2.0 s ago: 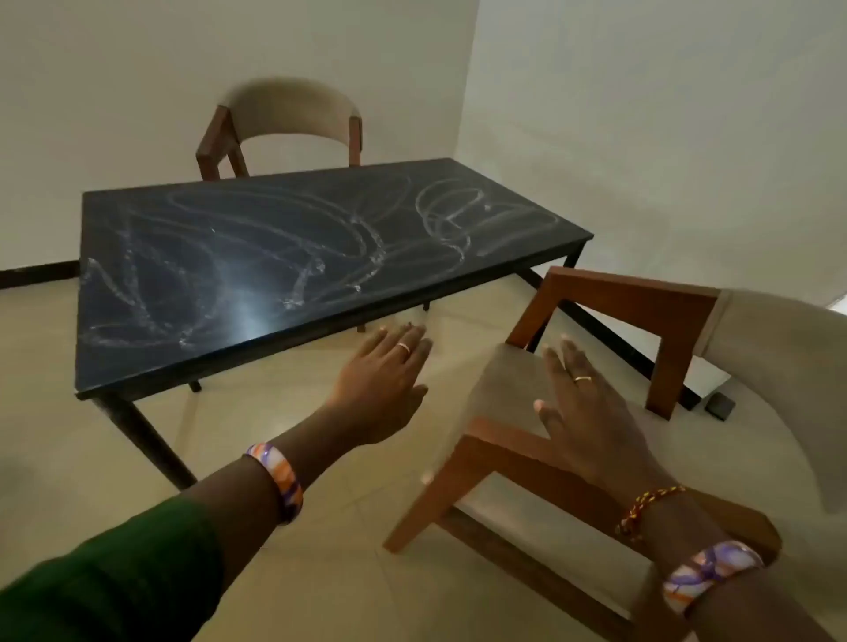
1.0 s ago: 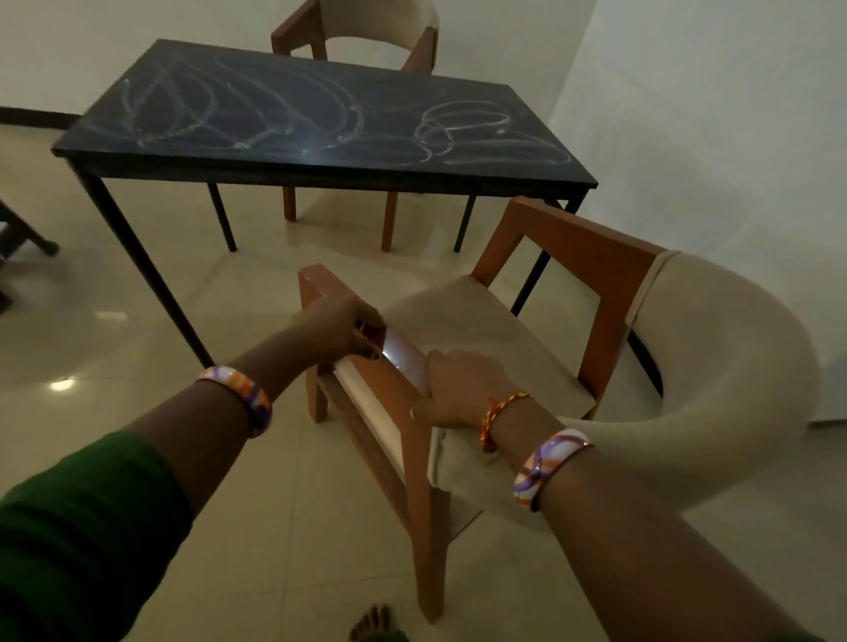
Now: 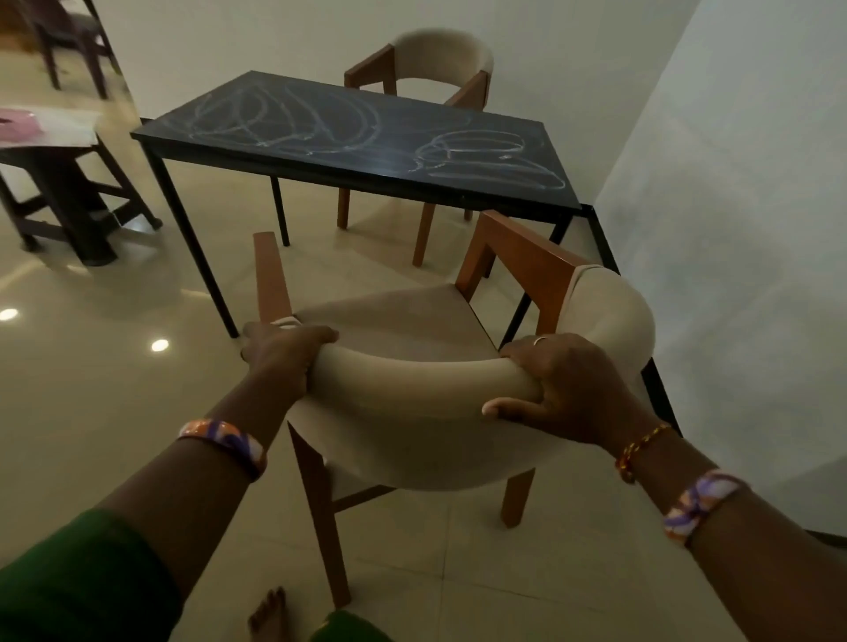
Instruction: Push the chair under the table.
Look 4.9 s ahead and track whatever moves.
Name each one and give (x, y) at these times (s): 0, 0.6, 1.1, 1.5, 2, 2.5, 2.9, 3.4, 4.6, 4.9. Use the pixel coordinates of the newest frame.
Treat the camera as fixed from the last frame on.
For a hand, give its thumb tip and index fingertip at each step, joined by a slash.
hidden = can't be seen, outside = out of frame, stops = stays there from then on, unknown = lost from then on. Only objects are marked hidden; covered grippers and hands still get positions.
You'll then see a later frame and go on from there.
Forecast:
wooden armchair with beige upholstery: (423, 371) (389, 344) (361, 331) (383, 330) (335, 324) (208, 331) (161, 330) (155, 323) (208, 256) (218, 250)
left hand: (335, 328)/(269, 325) (280, 303)/(239, 288) (322, 292)/(321, 316) (378, 324)/(354, 332) (335, 304)/(330, 327) (181, 291)/(193, 312) (175, 291)/(186, 309) (146, 268)/(177, 282) (205, 216)/(219, 240) (218, 209)/(229, 235)
right hand: (481, 405)/(497, 365) (435, 314)/(465, 346) (462, 312)/(467, 328) (492, 306)/(498, 327) (479, 291)/(485, 322) (347, 301)/(366, 344) (247, 319)/(304, 330) (233, 303)/(284, 313) (271, 234)/(316, 267) (289, 226)/(328, 258)

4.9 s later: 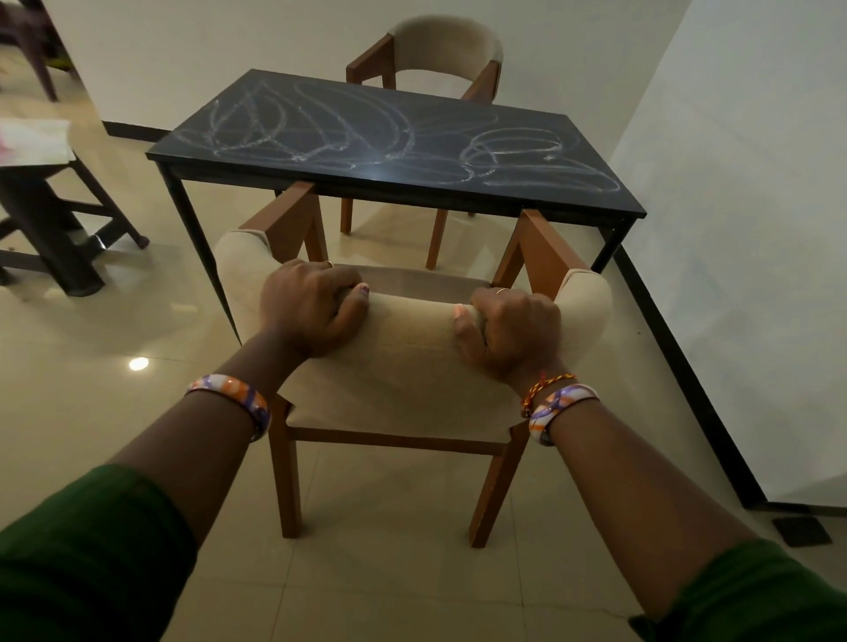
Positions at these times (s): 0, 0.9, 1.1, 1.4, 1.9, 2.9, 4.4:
wooden armchair with beige upholstery: (404, 338) (452, 328) (477, 319) (502, 305) (502, 298) hidden hidden
wooden armchair with beige upholstery: (431, 64) (431, 64) (431, 64) (431, 64) (431, 64) (431, 64) (445, 90)
left hand: (363, 274)/(360, 298) (540, 315)/(507, 303) (620, 315)/(577, 292) (602, 300)/(573, 281) (549, 267)/(534, 263) (615, 119)/(609, 126) (506, 87)/(494, 84)
right hand: (465, 292)/(480, 316) (514, 379)/(532, 303) (580, 350)/(581, 274) (587, 311)/(565, 256) (573, 276)/(542, 235) (626, 128)/(614, 131) (497, 81)/(482, 66)

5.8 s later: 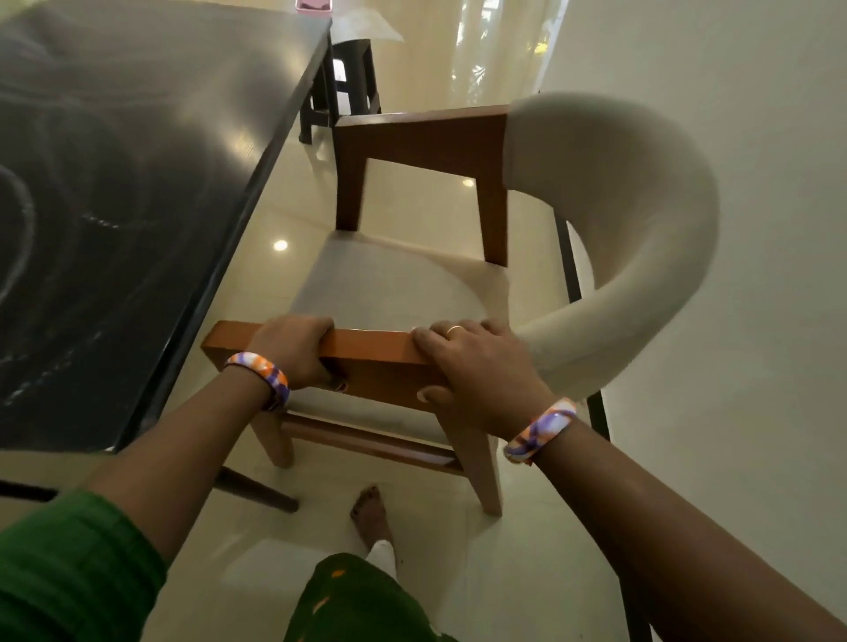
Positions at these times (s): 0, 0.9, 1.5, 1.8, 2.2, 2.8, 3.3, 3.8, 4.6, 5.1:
wooden armchair with beige upholstery: (457, 291) (459, 264) (458, 284) (459, 283) (460, 280) (459, 253) (456, 251) (469, 236) (478, 240) (490, 208)
left hand: (349, 380)/(334, 344) (428, 335)/(375, 303) (434, 372)/(381, 341) (431, 376)/(382, 344) (413, 368)/(373, 334) (372, 305)/(352, 266) (436, 310)/(435, 272) (430, 291)/(429, 251) (638, 110)/(601, 114) unknown
right hand: (420, 378)/(424, 318) (563, 328)/(564, 257) (576, 357)/(578, 289) (553, 353)/(546, 288) (439, 345)/(431, 300) (391, 296)/(393, 254) (524, 281)/(497, 238) (502, 262)/(486, 218) (586, 68)/(572, 85) unknown

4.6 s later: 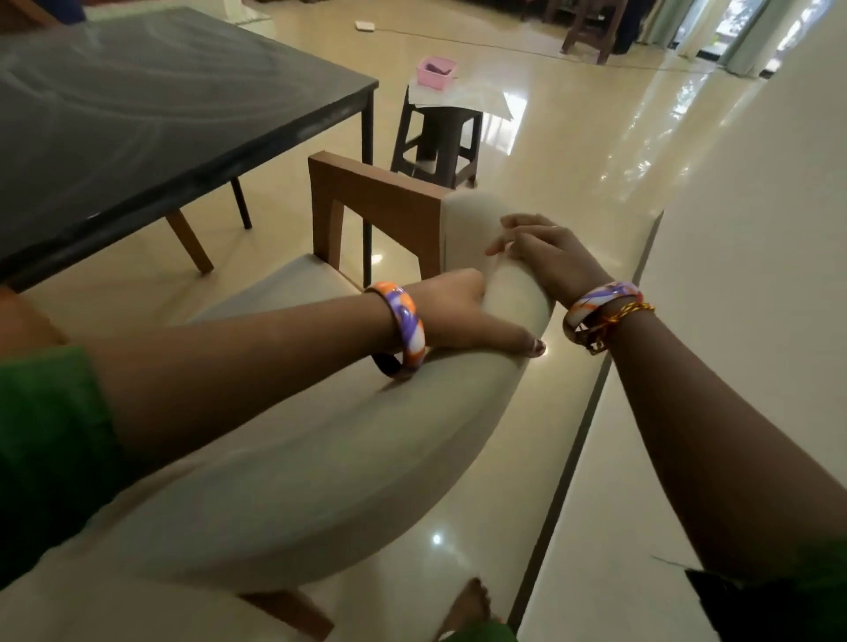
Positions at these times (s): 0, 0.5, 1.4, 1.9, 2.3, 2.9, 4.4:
wooden armchair with beige upholstery: (318, 390) (360, 341) (418, 273) (457, 239) (442, 263) (476, 268) (525, 235)

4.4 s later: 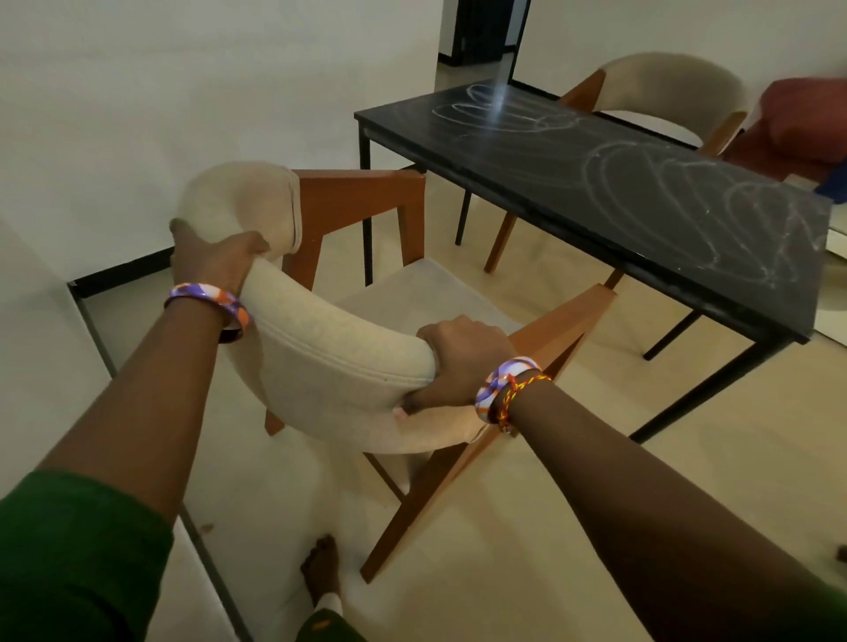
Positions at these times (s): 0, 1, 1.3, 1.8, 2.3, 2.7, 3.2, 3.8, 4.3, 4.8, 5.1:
wooden armchair with beige upholstery: (384, 331) (406, 320) (407, 320) (411, 320) (416, 316) (414, 309) (417, 310) (420, 308) (399, 323) (410, 326) (407, 316)
left hand: (263, 235)/(198, 223) (311, 224)/(239, 206) (314, 217)/(245, 200) (323, 215)/(268, 205) (331, 215)/(293, 203) (340, 216)/(280, 196) (324, 214)/(263, 187) (493, 294)/(434, 300) (591, 347)/(579, 317) (617, 302)/(607, 298) (622, 298)/(614, 279)
right hand: (391, 393)/(402, 350) (471, 357)/(481, 319) (468, 351)/(481, 313) (472, 356)/(487, 320) (489, 341)/(505, 316) (494, 336)/(509, 310) (490, 338)/(501, 306) (489, 335)/(500, 309) (563, 360)/(563, 297) (608, 315)/(605, 260) (621, 297)/(614, 263)

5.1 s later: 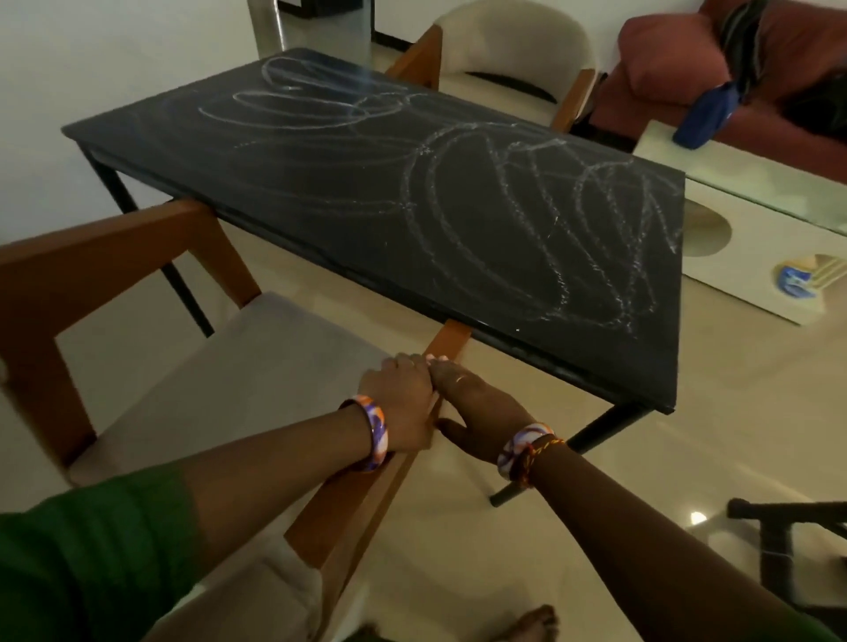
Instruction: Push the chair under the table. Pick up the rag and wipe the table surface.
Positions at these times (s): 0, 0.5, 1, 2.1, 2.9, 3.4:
wooden armchair with beige upholstery: (225, 404) (674, 338) stops
left hand: (436, 414)/(428, 376) (831, 438)/(820, 418) outside outside outside outside
right hand: (434, 412)/(422, 356) (826, 428)/(802, 426) outside outside outside outside

